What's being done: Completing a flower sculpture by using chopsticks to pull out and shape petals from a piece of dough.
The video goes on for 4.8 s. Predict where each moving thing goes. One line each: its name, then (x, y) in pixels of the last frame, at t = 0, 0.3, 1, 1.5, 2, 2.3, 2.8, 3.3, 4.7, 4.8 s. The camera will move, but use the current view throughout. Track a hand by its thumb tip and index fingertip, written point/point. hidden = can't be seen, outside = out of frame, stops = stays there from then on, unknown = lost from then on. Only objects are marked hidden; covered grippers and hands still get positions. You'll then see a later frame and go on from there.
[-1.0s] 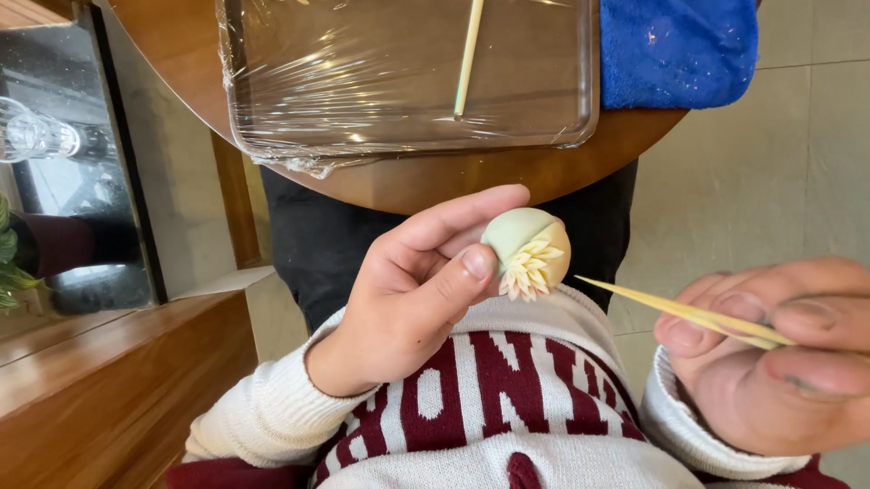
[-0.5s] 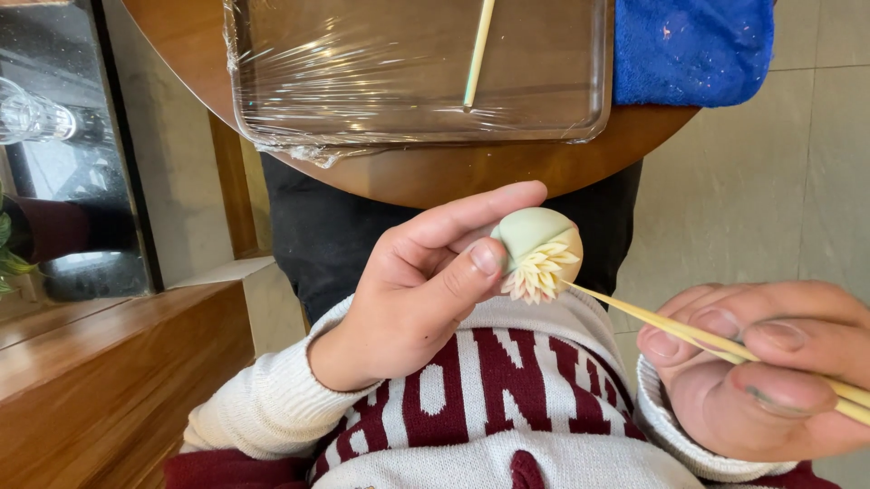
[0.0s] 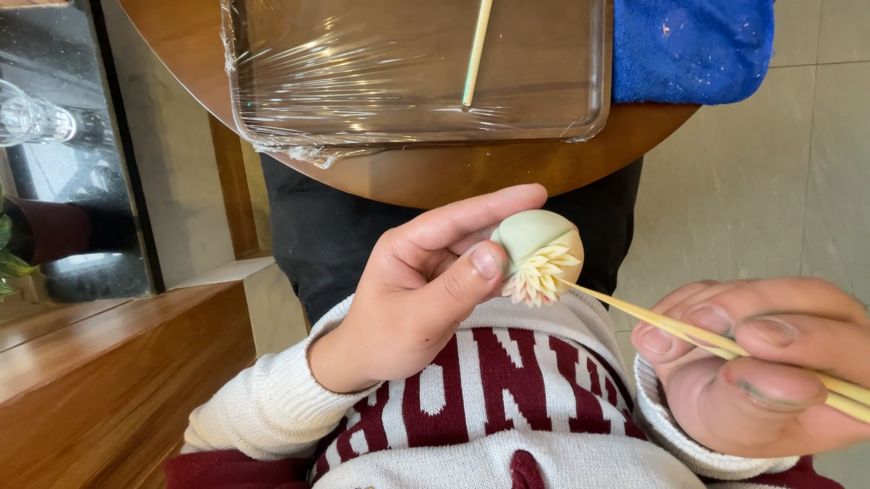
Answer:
green and cream dough flower: (538, 254) (538, 255) (538, 256) (534, 255) (560, 285) (565, 284) (527, 223) (536, 239) (539, 252) (541, 255)
pair of pointed wooden chopsticks: (720, 346) (721, 342) (721, 340) (727, 340) (766, 313) (774, 281) (775, 262) (751, 282) (738, 283) (739, 285)
left hand: (491, 256)/(524, 200) (491, 258)/(524, 202) (490, 259)/(523, 203) (480, 255)/(520, 200) (506, 289)/(545, 228) (513, 286)/(554, 221) (488, 236)/(509, 165) (500, 261)/(522, 183) (504, 276)/(521, 204) (503, 278)/(522, 205)
right hand: (803, 395)/(773, 330) (794, 382)/(756, 316) (789, 369)/(769, 319) (837, 376)/(797, 332) (665, 286)/(677, 265) (704, 261)/(711, 241) (813, 261)/(789, 254) (795, 277)/(770, 279) (777, 276)/(741, 270) (779, 276)/(742, 273)

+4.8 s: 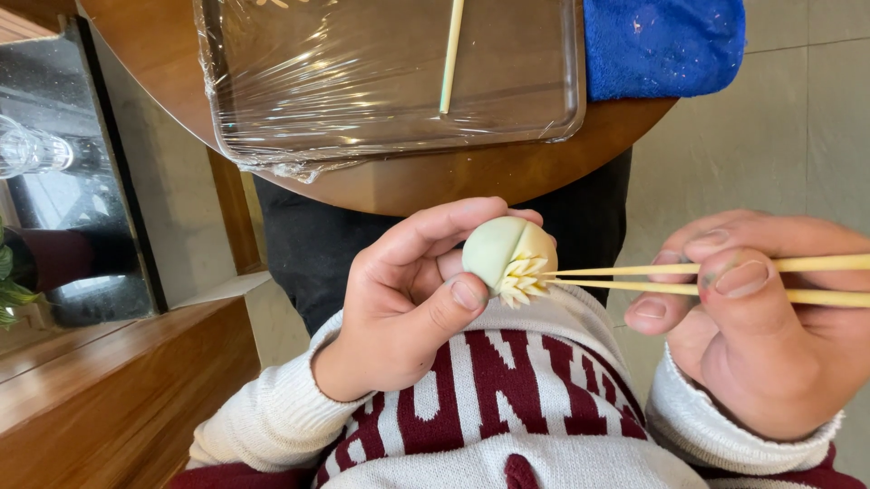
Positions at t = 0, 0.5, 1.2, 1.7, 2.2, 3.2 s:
green and cream dough flower: (511, 259) (512, 269) (516, 275) (519, 275) (520, 270) (514, 260)
pair of pointed wooden chopsticks: (705, 278) (709, 284) (713, 286) stops
left hand: (474, 284)/(490, 211) (471, 296)/(494, 219) (478, 302)/(500, 225) (481, 303)/(501, 225) (480, 298)/(500, 220) (478, 284)/(495, 211)
right hand: (741, 268)/(710, 266) (743, 269)/(710, 271) (744, 266)/(703, 271) (743, 274)/(703, 279) (762, 287)/(736, 279) (776, 289)/(755, 286)

